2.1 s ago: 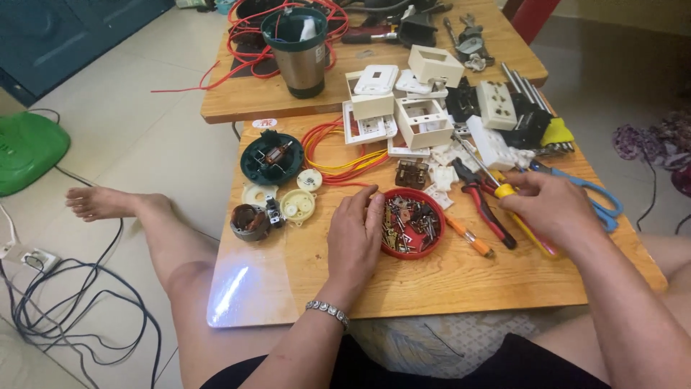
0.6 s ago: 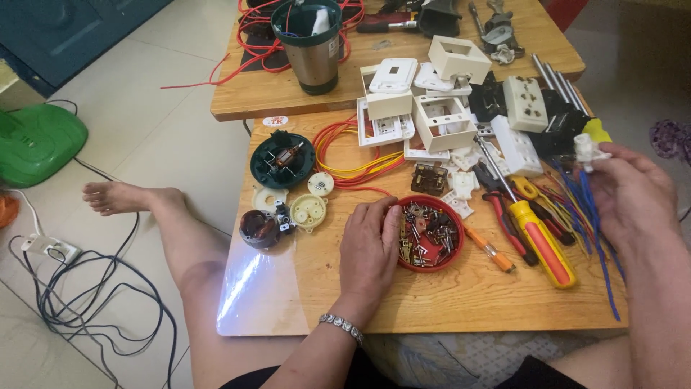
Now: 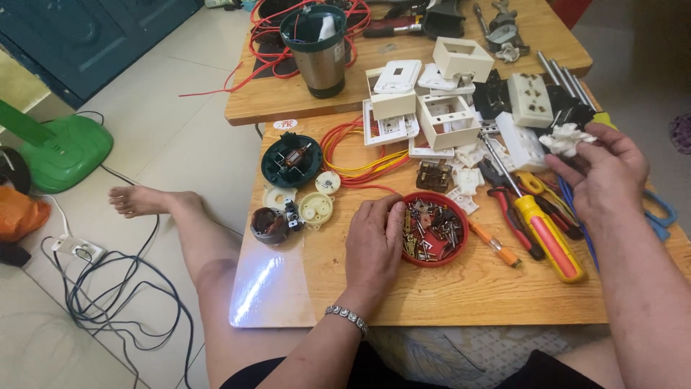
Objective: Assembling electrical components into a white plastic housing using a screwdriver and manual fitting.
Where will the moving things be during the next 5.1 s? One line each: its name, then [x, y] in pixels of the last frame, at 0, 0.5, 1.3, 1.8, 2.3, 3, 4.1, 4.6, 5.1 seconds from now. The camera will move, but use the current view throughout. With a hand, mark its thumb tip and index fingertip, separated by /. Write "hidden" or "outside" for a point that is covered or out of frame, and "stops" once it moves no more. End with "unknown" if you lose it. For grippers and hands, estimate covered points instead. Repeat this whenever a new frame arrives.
crumpled white tissue: [566, 139] [605, 128] hidden hidden [500, 159] [508, 168] [509, 262] [503, 230] [462, 228]
round red dish of screws: [431, 229] [431, 229] [432, 223] [423, 216] [420, 216] [409, 205] [397, 198] stops
white plastic socket housing with open frame: [449, 120] [449, 120] [449, 120] [448, 123] [455, 132] [459, 126] [448, 257] stops
left hand: [401, 207]/[399, 201] [403, 205]/[401, 200] [445, 262]/[410, 180] [427, 238]/[390, 179] [419, 232]/[388, 179] [418, 237]/[389, 179] [380, 222]/[387, 193] [443, 288]/[404, 211] [439, 285]/[414, 218]
right hand: [585, 147]/[593, 129] [611, 136]/[624, 113] [528, 148]/[529, 147] [455, 153]/[463, 130] [478, 149]/[485, 147] [497, 130]/[487, 144] [471, 240]/[485, 253] [493, 218]/[487, 208] [469, 233]/[464, 219]

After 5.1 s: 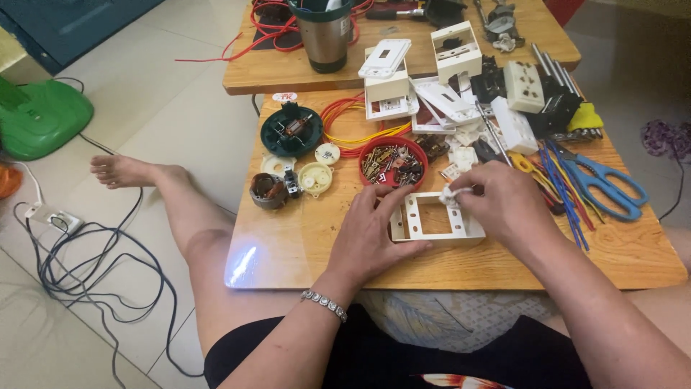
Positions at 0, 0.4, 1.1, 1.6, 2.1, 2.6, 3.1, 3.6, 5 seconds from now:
crumpled white tissue: [453, 197] [447, 197] hidden hidden hidden hidden hidden [420, 200] hidden
left hand: [430, 246]/[410, 186] [431, 249]/[409, 191] [429, 251]/[405, 193] [434, 252]/[402, 184] [429, 250]/[397, 182] [431, 255]/[398, 183] [433, 251]/[394, 168] [432, 252]/[395, 172] [429, 252]/[406, 194]
right hand: [460, 203]/[455, 191] [452, 207]/[452, 202] [457, 234]/[452, 228] [413, 201]/[411, 198] [416, 231]/[414, 229] [413, 200]/[410, 200] [391, 202]/[395, 202] [425, 198]/[424, 197] [459, 241]/[459, 236]

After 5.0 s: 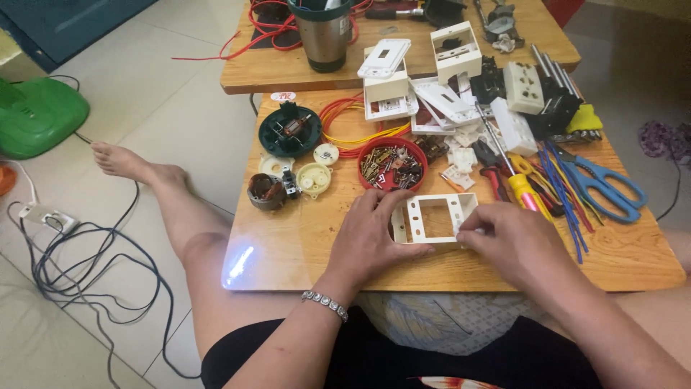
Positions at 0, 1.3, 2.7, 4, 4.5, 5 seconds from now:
crumpled white tissue: hidden [411, 235] [449, 211] [415, 252] [417, 226] [415, 209]
right hand: [463, 241]/[463, 235] [421, 242]/[413, 231] [460, 219]/[458, 219] [422, 254]/[421, 253] [416, 232]/[414, 223] [426, 216]/[424, 215]

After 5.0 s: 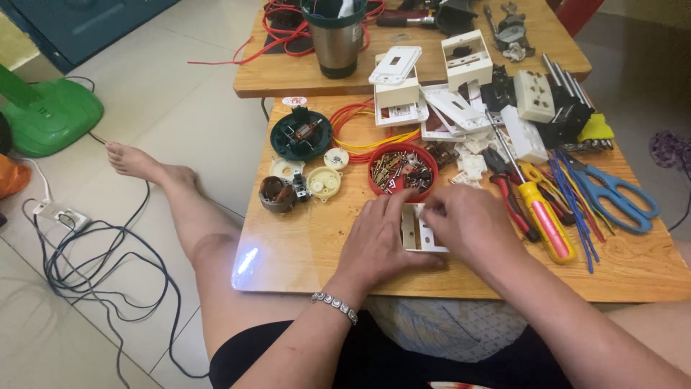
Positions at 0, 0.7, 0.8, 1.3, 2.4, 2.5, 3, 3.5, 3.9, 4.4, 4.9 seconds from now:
crumpled white tissue: [421, 211] [457, 205] [463, 204] [493, 199] [463, 221] hidden hidden hidden hidden hidden hidden
white plastic socket housing with open frame: [445, 228] [444, 225] [444, 225] [447, 224] [465, 219] [467, 217] [464, 220] stops
left hand: [443, 263]/[415, 190] [444, 264]/[414, 199] [443, 264]/[415, 199] [433, 262]/[429, 197] [441, 251]/[431, 214] [437, 249]/[427, 216] [445, 249]/[430, 215] [444, 252]/[428, 218] [442, 247]/[428, 216] [437, 245]/[427, 218] [445, 242]/[426, 216]
right hand: [432, 218]/[430, 218] [432, 202]/[431, 198] [452, 203]/[451, 200] [487, 208]/[489, 195] [449, 219]/[449, 213] [433, 225]/[433, 219] [459, 215]/[460, 212] [496, 200]/[502, 198] [442, 214]/[446, 216] [432, 219]/[436, 218] [480, 193]/[485, 196]

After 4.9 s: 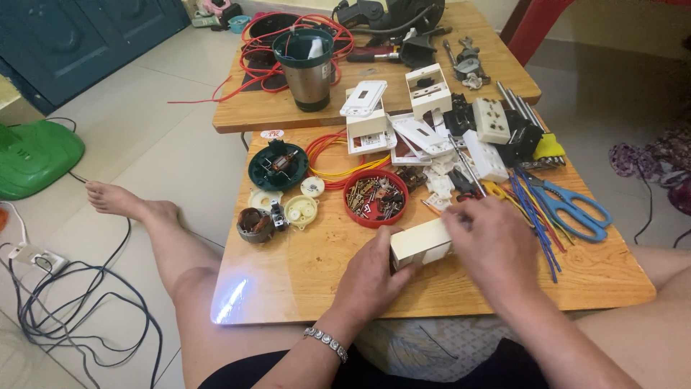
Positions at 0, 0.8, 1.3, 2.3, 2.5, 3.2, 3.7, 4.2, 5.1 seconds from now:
crumpled white tissue: hidden hidden hidden [440, 233] [450, 225] [426, 237] [448, 221] [393, 249] [407, 244]
right hand: [447, 214]/[453, 216] [419, 232]/[421, 234] [452, 221]/[457, 218] [445, 243]/[443, 232] [458, 232]/[454, 223] [439, 241]/[425, 235] [450, 230]/[447, 218] [401, 257]/[396, 244] [410, 249]/[407, 237]

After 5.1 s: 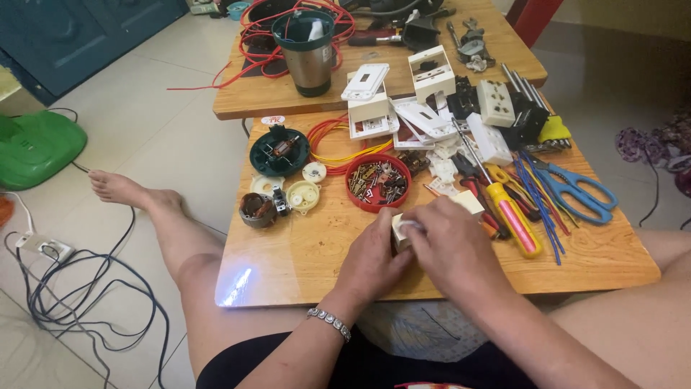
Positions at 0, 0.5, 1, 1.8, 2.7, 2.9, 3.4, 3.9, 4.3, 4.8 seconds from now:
crumpled white tissue: [408, 227] [445, 218] [441, 203] [436, 200] [451, 192] [450, 208] [443, 207] [400, 225] [459, 207] [438, 202]
right hand: [411, 232]/[408, 219] [444, 222]/[443, 215] [438, 210]/[441, 202] [433, 200]/[439, 197] [446, 196]/[451, 189] [446, 215]/[448, 207] [440, 215]/[442, 207] [403, 231]/[403, 221] [452, 213]/[457, 208] [436, 208]/[437, 200]

